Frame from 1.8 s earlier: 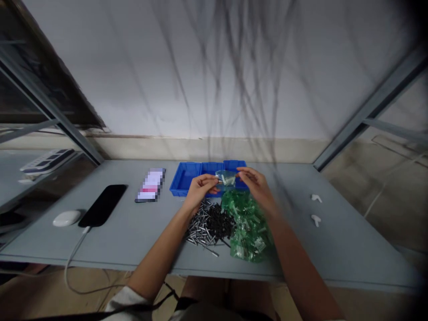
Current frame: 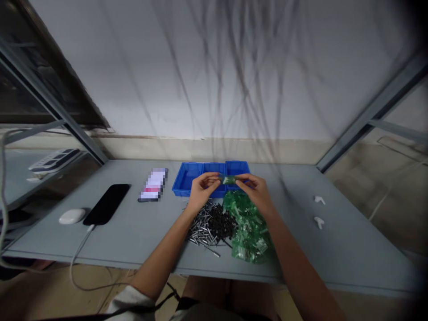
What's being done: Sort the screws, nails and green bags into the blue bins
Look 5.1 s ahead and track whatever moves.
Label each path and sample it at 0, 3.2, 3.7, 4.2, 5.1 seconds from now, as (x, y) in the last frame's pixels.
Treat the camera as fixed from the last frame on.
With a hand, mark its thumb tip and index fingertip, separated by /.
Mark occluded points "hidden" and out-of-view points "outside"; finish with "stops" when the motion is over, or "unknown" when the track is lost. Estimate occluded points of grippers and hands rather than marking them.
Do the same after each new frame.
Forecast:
small green plastic bag: (229, 180) (233, 165) stops
small green plastic bag: hidden (231, 196) (234, 179) (225, 177) (225, 180)
left hand: (222, 182)/(219, 175) (184, 155)/(186, 159) (225, 185)/(224, 181) (221, 182)/(218, 182) (219, 183)/(218, 179)
right hand: (235, 180)/(234, 178) (232, 189)/(231, 192) (239, 171)/(240, 172) (232, 179)/(231, 178) (232, 179)/(233, 175)

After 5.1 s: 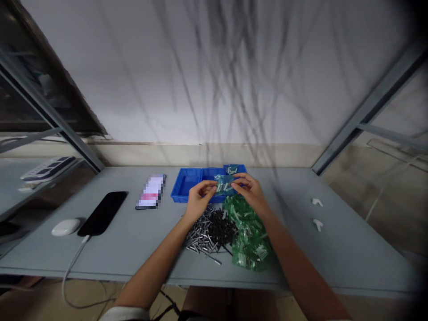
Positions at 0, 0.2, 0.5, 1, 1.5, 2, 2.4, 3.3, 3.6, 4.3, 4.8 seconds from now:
small green plastic bag: (224, 185) (225, 185) (236, 175) (233, 171) stops
small green plastic bag: hidden hidden hidden hidden hidden (224, 196) (216, 180) (222, 184) stops
left hand: (218, 188)/(217, 184) (219, 189)/(219, 186) (221, 191)/(222, 189) (223, 198)/(223, 195) (225, 199)/(225, 198) (219, 190)/(219, 192) (207, 178)/(204, 180) (217, 185)/(215, 184) (214, 183)/(214, 182) (217, 187)/(213, 179) (215, 185)/(215, 184)
right hand: (231, 184)/(232, 179) (230, 186)/(230, 184) (244, 176)/(244, 175) (239, 171)/(237, 170) (236, 171)/(238, 172) (240, 178)/(238, 176) (229, 188)/(226, 186) (229, 185)/(227, 187) (232, 185)/(228, 181) (231, 184)/(231, 179) (235, 184)/(231, 183)

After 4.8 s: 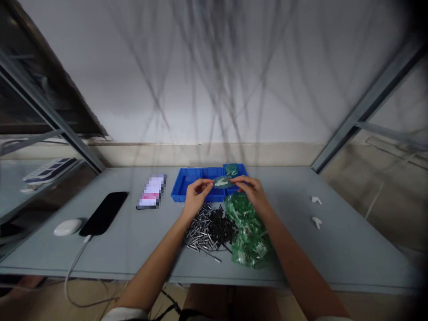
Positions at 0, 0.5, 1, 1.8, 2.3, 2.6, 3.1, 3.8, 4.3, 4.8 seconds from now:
small green plastic bag: (222, 182) (224, 184) (234, 171) (231, 170) (231, 172) (232, 172) (232, 172) (232, 172) (232, 172) hidden
small green plastic bag: hidden hidden hidden hidden hidden hidden (228, 199) (223, 181) (221, 188) (235, 178)
left hand: (215, 184)/(214, 183) (216, 186)/(213, 180) (218, 186)/(215, 181) (222, 192)/(223, 189) (230, 206)/(229, 202) (229, 205)/(228, 204) (225, 195)/(224, 197) (215, 183)/(211, 184) (215, 184)/(212, 183) (224, 191)/(224, 190)
right hand: (235, 182)/(230, 182) (231, 183)/(231, 181) (240, 175)/(240, 167) (239, 174)/(237, 174) (236, 174)/(235, 172) (238, 181)/(236, 179) (238, 185)/(236, 184) (233, 183)/(232, 188) (228, 187)/(227, 182) (244, 177)/(243, 174)

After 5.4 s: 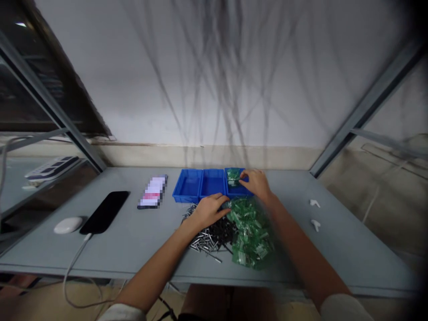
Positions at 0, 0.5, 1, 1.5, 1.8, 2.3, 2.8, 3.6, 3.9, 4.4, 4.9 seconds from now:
small green plastic bag: hidden hidden hidden hidden hidden (236, 208) (230, 197) (229, 184) (229, 188) stops
left hand: (230, 210)/(229, 202) (231, 209)/(231, 204) (231, 210)/(231, 204) (233, 212)/(232, 206) (232, 211)/(232, 206) (232, 213)/(234, 209) (224, 192)/(221, 187) (222, 189)/(220, 186) (221, 188)/(221, 184) (222, 190)/(221, 182) (225, 193)/(223, 184)
right hand: (241, 180)/(240, 178) (234, 187)/(230, 169) (232, 180)/(229, 168) (228, 180)/(225, 164) (230, 179)/(229, 159) (241, 181)/(239, 176) (239, 187)/(236, 185) (234, 188)/(234, 188) (237, 186)/(234, 183) (236, 187)/(236, 184) (236, 188)/(236, 179)

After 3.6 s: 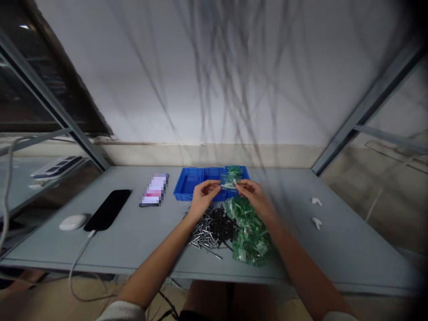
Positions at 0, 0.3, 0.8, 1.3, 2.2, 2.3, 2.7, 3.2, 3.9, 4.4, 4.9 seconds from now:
small green plastic bag: (229, 182) (228, 186) (230, 186) (231, 186) (233, 173) stops
small green plastic bag: hidden hidden hidden hidden hidden hidden hidden (235, 205) (221, 187) (228, 183) (230, 185)
left hand: (222, 187)/(220, 184) (221, 186)/(221, 182) (222, 188)/(221, 180) (225, 191)/(224, 182) (231, 206)/(234, 200) (231, 207)/(234, 200) (232, 208)/(234, 204) (229, 207)/(234, 207) (210, 181)/(211, 179) (221, 187)/(218, 179) (222, 187)/(221, 188)
right hand: (234, 186)/(235, 186) (238, 184)/(234, 181) (237, 186)/(236, 182) (236, 186)/(236, 178) (239, 176)/(237, 175) (239, 176)/(238, 175) (241, 175)/(239, 172) (244, 180)/(242, 178) (232, 190)/(231, 192) (237, 182)/(237, 188) (236, 183)/(235, 188)

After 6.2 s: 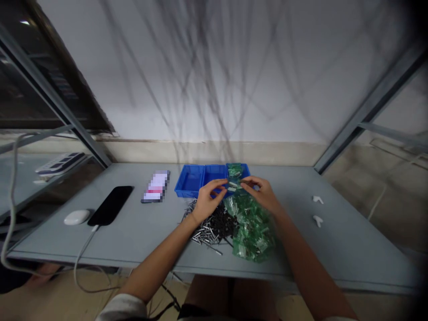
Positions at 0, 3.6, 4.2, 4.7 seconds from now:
small green plastic bag: (234, 185) (236, 169) stops
left hand: (226, 190)/(229, 183) (222, 182)/(217, 183) (226, 186)/(221, 184) (221, 181)/(223, 179)
right hand: (241, 183)/(240, 183) (257, 169)/(253, 171) (236, 182)/(235, 185) (242, 181)/(238, 181)

